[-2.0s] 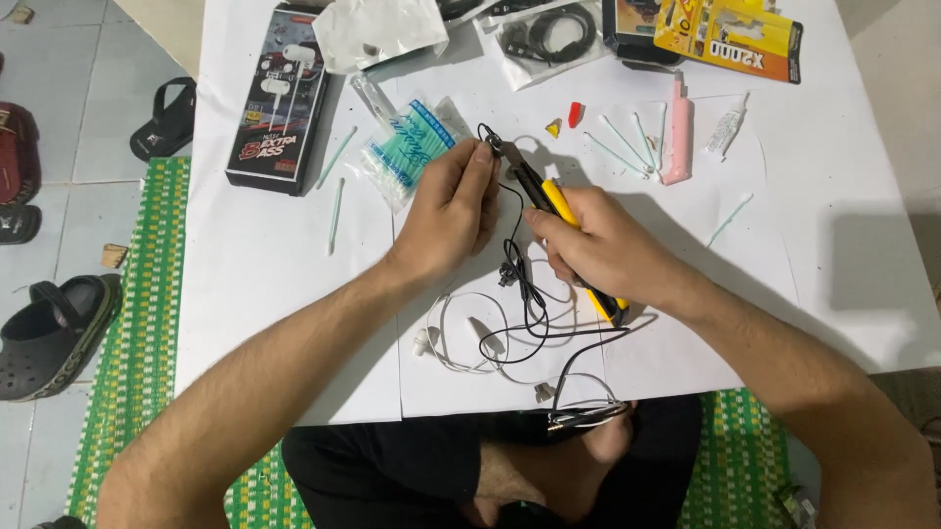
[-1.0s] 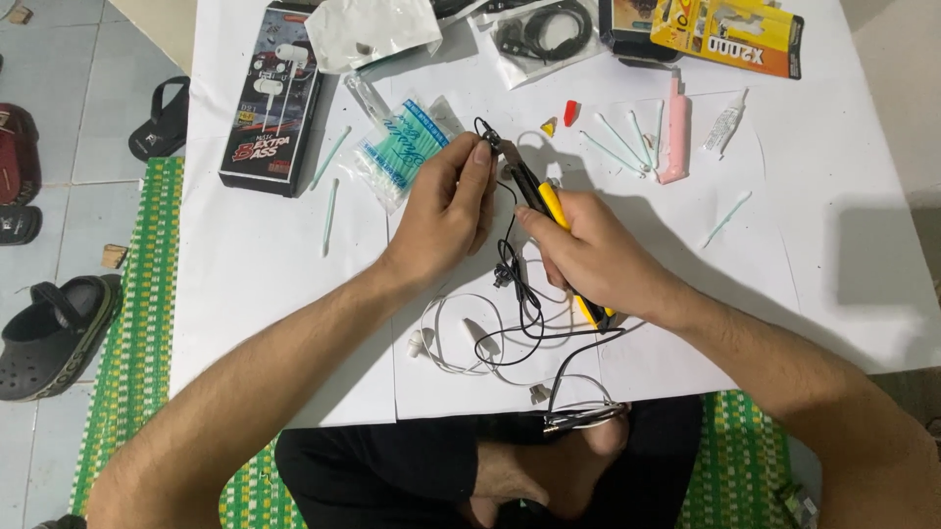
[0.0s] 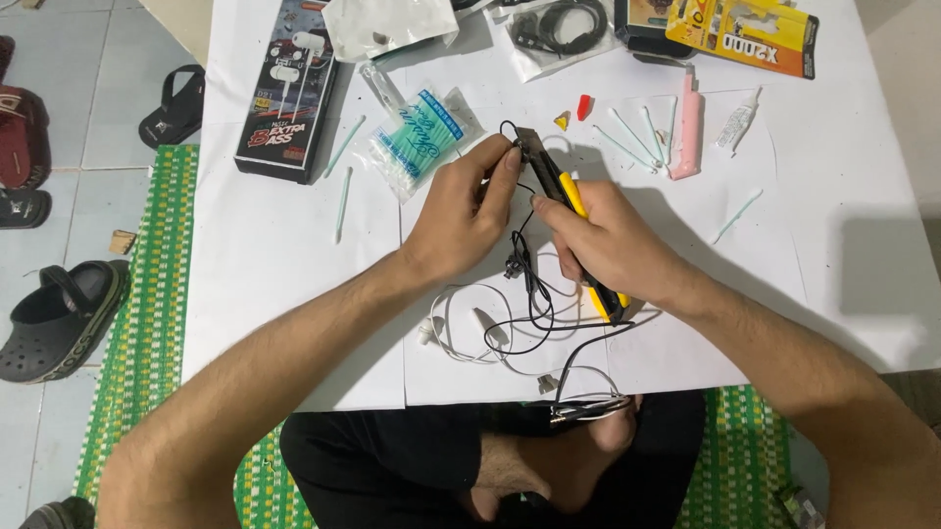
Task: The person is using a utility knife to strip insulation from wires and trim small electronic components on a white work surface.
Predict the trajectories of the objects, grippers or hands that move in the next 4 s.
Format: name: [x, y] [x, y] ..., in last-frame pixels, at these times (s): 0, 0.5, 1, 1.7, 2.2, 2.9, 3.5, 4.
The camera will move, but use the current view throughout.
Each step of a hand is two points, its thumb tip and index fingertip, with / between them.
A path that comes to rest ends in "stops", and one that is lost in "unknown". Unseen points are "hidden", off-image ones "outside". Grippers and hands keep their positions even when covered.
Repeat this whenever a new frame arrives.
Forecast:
yellow and black utility knife: [570, 225] [569, 220] [570, 224] [576, 222] [576, 219] [574, 226] [579, 204] [604, 160]
left hand: [514, 151]/[522, 183] [502, 147]/[517, 190] [504, 147]/[513, 193] [499, 130]/[515, 183] [499, 133]/[515, 180] [505, 141]/[518, 189] [488, 118]/[514, 170] [507, 137]/[523, 190]
right hand: [538, 201]/[570, 261] [538, 195]/[567, 250] [535, 199]/[567, 255] [537, 200]/[575, 259] [538, 196]/[574, 252] [540, 199]/[574, 257] [539, 194]/[573, 235] [552, 142]/[553, 137]

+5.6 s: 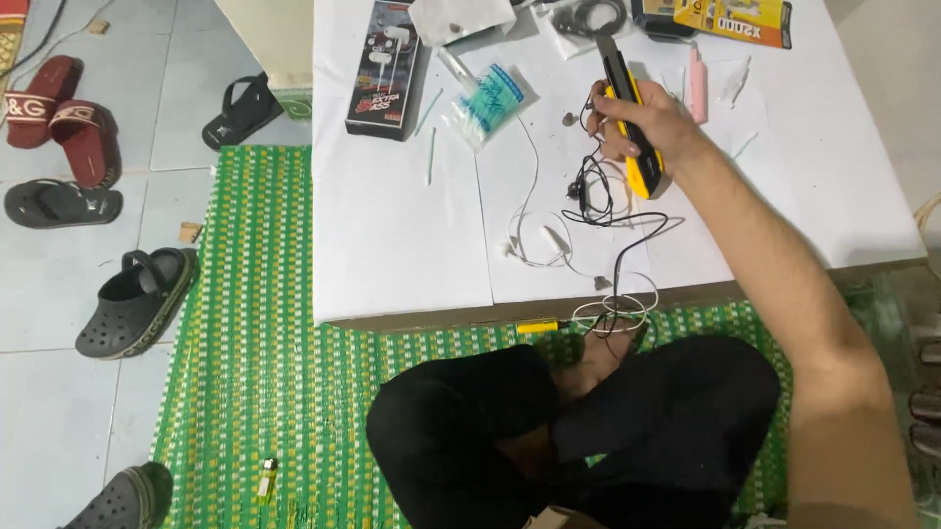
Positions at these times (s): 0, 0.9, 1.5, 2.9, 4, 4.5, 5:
yellow and black utility knife: [626, 113] [585, 78] [560, 57] outside [623, 4] [603, 43] [609, 38]
black wired earphones: [593, 193] [574, 156] [562, 133] [605, 75] [605, 40] stops

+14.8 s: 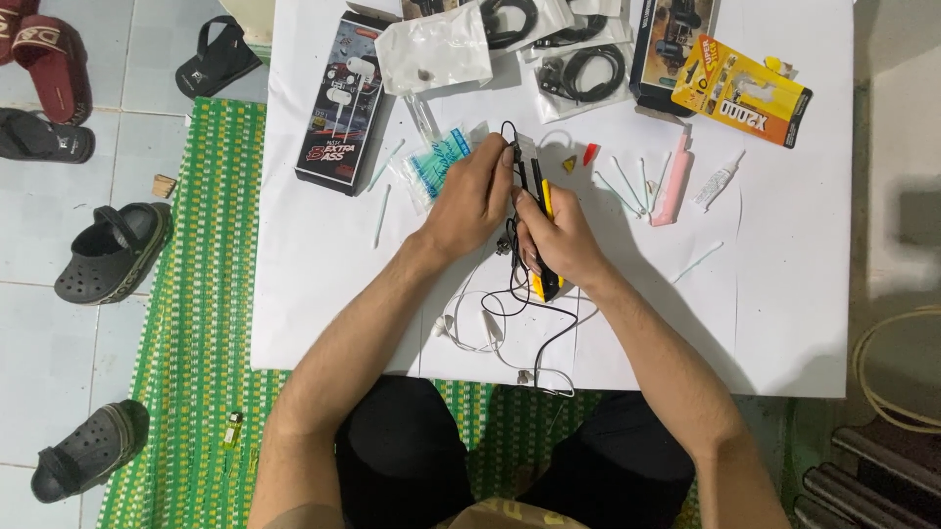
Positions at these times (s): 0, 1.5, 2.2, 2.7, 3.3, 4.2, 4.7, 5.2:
left hand: [508, 153]/[511, 171] [503, 147]/[520, 169] [506, 149]/[516, 173] [516, 156]/[508, 170] [506, 147]/[515, 171] [509, 148]/[525, 174] [500, 140]/[520, 169] [499, 133]/[519, 166]

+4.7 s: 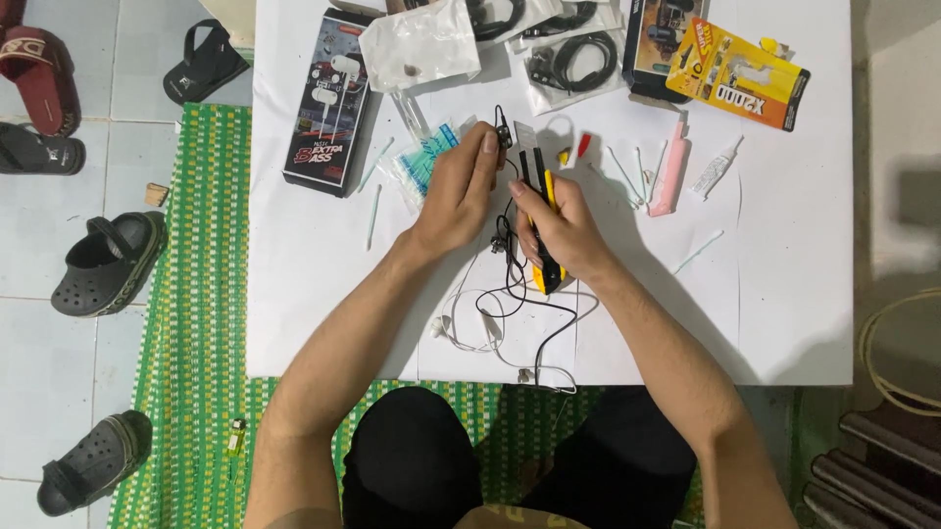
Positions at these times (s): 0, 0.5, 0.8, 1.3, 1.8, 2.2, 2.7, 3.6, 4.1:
left hand: [486, 137]/[509, 165] [486, 129]/[508, 162] [485, 129]/[506, 159] [488, 129]/[507, 154] [490, 131]/[509, 154] [498, 137]/[510, 155] [505, 140]/[511, 160] [493, 135]/[507, 156] [497, 137]/[506, 156]
right hand: [515, 183]/[529, 234] [513, 187]/[522, 225] [513, 189]/[523, 223] [513, 186]/[524, 222] [514, 183]/[524, 225] [516, 182]/[521, 217] [519, 182]/[520, 216] [514, 182]/[519, 218] [515, 184]/[523, 227]

